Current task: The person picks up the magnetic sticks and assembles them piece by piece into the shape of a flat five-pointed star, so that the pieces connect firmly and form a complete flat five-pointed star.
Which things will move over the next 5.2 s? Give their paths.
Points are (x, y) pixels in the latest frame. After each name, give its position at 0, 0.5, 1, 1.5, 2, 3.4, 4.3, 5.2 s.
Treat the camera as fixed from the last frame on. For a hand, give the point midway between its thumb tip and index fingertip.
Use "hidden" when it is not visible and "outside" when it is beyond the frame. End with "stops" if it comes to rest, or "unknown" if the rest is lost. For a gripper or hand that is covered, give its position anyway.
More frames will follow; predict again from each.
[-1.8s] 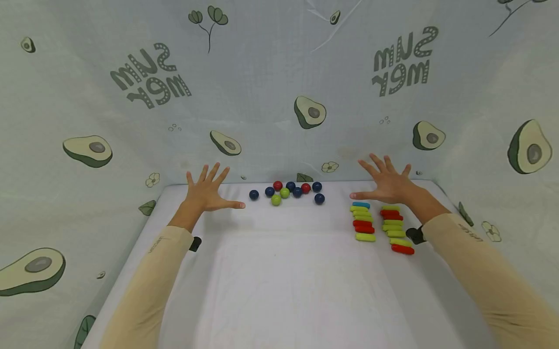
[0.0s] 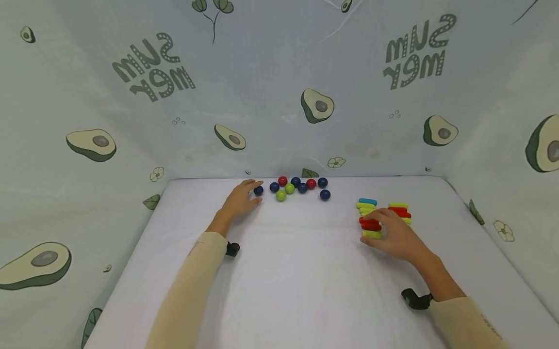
dark blue magnetic ball: (259, 191) (253, 201) (264, 224) (281, 235) (285, 237) (273, 240) (273, 241) (269, 257)
dark blue magnetic ball: (325, 195) (325, 195) (325, 195) (325, 195) (325, 195) (325, 195) (307, 233) (291, 234)
yellow-green magnetic stick: (371, 235) (371, 235) (355, 238) (324, 238) (301, 237) (286, 239) (287, 240) (278, 249)
left hand: (271, 191) (269, 202) (278, 226) (294, 238) (300, 241) (298, 242) (300, 243) (301, 234)
right hand: (375, 232) (379, 240) (363, 242) (331, 241) (309, 240) (333, 195) (317, 235) (303, 236)

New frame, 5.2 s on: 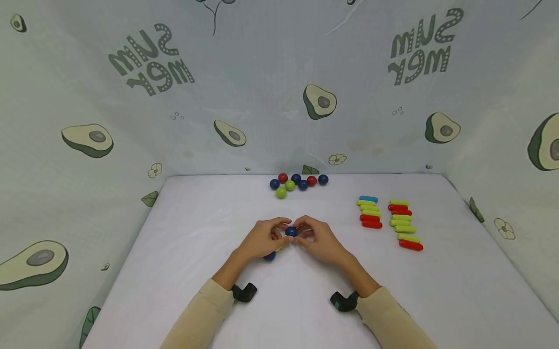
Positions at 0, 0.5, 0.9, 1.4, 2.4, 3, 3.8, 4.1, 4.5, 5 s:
dark blue magnetic ball: (270, 255) (269, 257) (269, 256) (270, 257) (273, 253) (275, 258) (282, 267) stops
dark blue magnetic ball: (292, 232) (289, 233) (289, 232) (288, 230) (290, 227) (283, 228) (275, 232) stops
dark blue magnetic ball: (302, 185) (302, 185) (302, 185) (302, 185) (302, 185) (302, 185) (302, 185) (304, 190) (308, 210) (307, 227)
red magnetic stick: (372, 225) (372, 225) (372, 224) (366, 230) (309, 233) (297, 229) (289, 230) stops
right hand: (304, 234) (349, 226) (383, 227) (374, 232) (314, 235) (305, 230) (313, 188) (312, 190) (317, 211) (317, 228)

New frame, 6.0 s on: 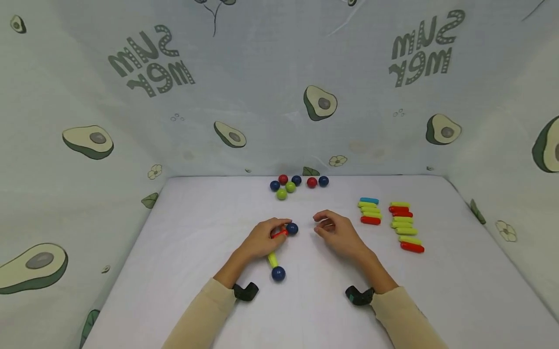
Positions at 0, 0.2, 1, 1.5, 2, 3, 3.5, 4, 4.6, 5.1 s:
dark blue magnetic ball: (279, 274) (276, 275) (280, 280) (285, 278) (286, 278) (293, 278) stops
dark blue magnetic ball: (271, 243) (270, 245) (265, 253) (266, 253) (267, 253) (266, 258) (264, 261) stops
dark blue magnetic ball: (292, 229) (291, 229) (288, 231) (287, 229) (288, 229) (281, 230) (276, 231) stops
dark blue magnetic ball: (323, 181) (323, 181) (323, 181) (323, 181) (323, 181) (323, 181) (323, 181) (323, 181) (329, 204) (310, 226)
yellow-green magnetic stick: (273, 260) (271, 261) (272, 265) (275, 263) (276, 264) (278, 267) stops
red magnetic stick: (280, 235) (279, 235) (275, 237) hidden hidden (272, 249) (270, 251) stops
red magnetic stick: (370, 220) (370, 220) (373, 226) (353, 227) (325, 230) (296, 228) (290, 230) stops
right hand: (325, 226) (344, 224) (382, 228) (361, 229) (332, 232) (306, 229) (320, 206) (334, 182) (335, 204) (319, 227)

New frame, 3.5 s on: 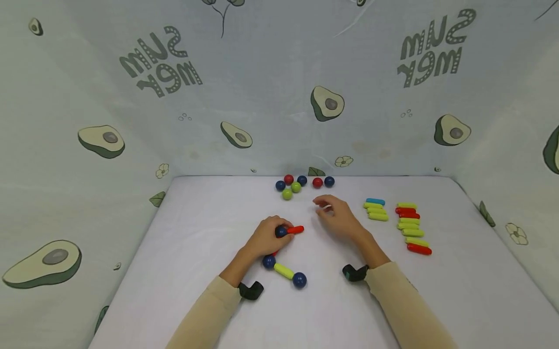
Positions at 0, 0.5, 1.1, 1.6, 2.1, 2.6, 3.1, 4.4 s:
dark blue magnetic ball: (269, 261) (268, 262) (268, 262) (268, 262) (270, 267) (270, 279) stops
dark blue magnetic ball: (329, 181) (329, 181) (335, 205) (316, 227) (308, 227) (297, 229) stops
yellow-green magnetic stick: (284, 270) (283, 271) (283, 272) (283, 272) (285, 275) (287, 281) stops
red magnetic stick: (275, 251) (273, 252) (273, 253) (273, 253) (273, 255) (271, 262) stops
yellow-green magnetic stick: (378, 216) (378, 216) (378, 216) (378, 216) (378, 216) (378, 216) (377, 218) (314, 237)
right hand: (325, 207) (340, 182) (341, 205) (324, 227) (319, 229) (346, 218) (383, 219) (324, 239)

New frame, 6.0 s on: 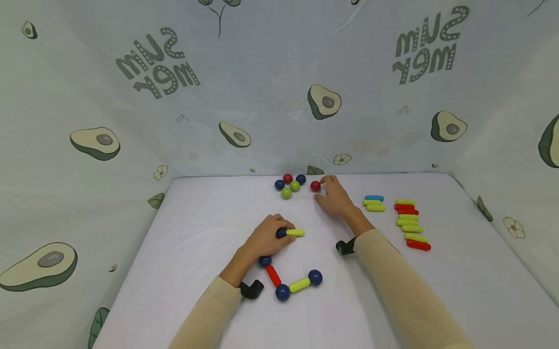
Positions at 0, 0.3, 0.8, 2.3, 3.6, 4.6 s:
dark blue magnetic ball: (315, 277) (315, 277) (315, 277) (317, 275) (320, 261) (321, 261)
dark blue magnetic ball: (283, 292) (283, 292) (283, 292) (292, 302) (305, 294) (305, 294)
dark blue magnetic ball: (265, 260) (264, 260) (265, 259) (264, 274) (271, 279) (271, 277)
red magnetic ball: (315, 186) (319, 191) (325, 210) (300, 232) (293, 226) (293, 228)
yellow-green magnetic stick: (300, 285) (299, 285) (300, 284) (306, 288) (314, 277) (314, 278)
red magnetic stick: (273, 275) (273, 275) (273, 275) (277, 287) (288, 286) (288, 286)
yellow-green magnetic stick: (295, 233) (295, 231) (296, 231) (288, 236) (284, 231) (284, 233)
yellow-green magnetic stick: (376, 207) (376, 207) (376, 207) (376, 207) (342, 226) (305, 233)
right hand: (328, 188) (324, 193) (333, 212) (340, 220) (349, 227) (325, 248)

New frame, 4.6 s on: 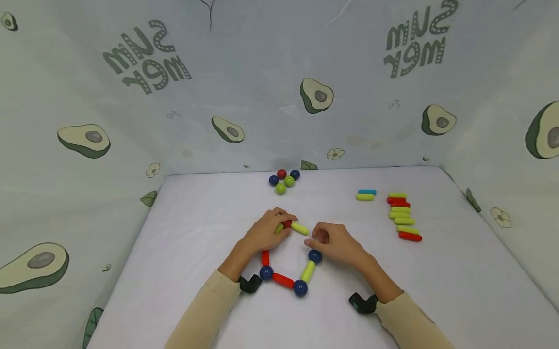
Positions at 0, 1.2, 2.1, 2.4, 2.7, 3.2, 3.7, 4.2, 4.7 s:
dark blue magnetic ball: (315, 255) (313, 235) (311, 230) (311, 230) (311, 230) (305, 228) stops
dark blue magnetic ball: (300, 288) (314, 268) (309, 261) (309, 261) (309, 261) (306, 258) (306, 256) stops
dark blue magnetic ball: (266, 272) (279, 269) (275, 260) (275, 260) (275, 260) (272, 261) (273, 260) hidden hidden
dark blue magnetic ball: hidden hidden (266, 224) (266, 225) (265, 225) (262, 228) (258, 231) (255, 235) (255, 235)
red magnetic ball: (287, 223) (286, 219) (286, 215) (286, 215) (286, 215) (278, 216) stops
yellow-green magnetic stick: (308, 271) (314, 251) (311, 245) (311, 245) (311, 245) (306, 243) stops
red magnetic stick: (283, 280) (296, 269) (292, 261) (292, 261) (292, 261) (289, 260) (290, 259) stops
red magnetic stick: (266, 258) (271, 255) (269, 247) (269, 247) (269, 247) (266, 250) stops
yellow-green magnetic stick: (279, 228) (277, 226) (276, 222) (275, 223) (273, 223) (268, 224) stops
yellow-green magnetic stick: (300, 228) (299, 228) (298, 223) (298, 223) (298, 223) (291, 222) stops
yellow-green magnetic stick: (365, 197) (365, 197) (365, 197) (365, 197) (365, 197) (362, 208) (351, 221) (338, 238) (320, 250)
left hand: (304, 227) (303, 222) (292, 222) (291, 222) (289, 222) (287, 219) (292, 220) (311, 261) (309, 257)
right hand: (319, 242) (322, 235) (335, 227) (361, 212) (374, 199) (369, 210) (359, 222) (346, 241) (327, 253)

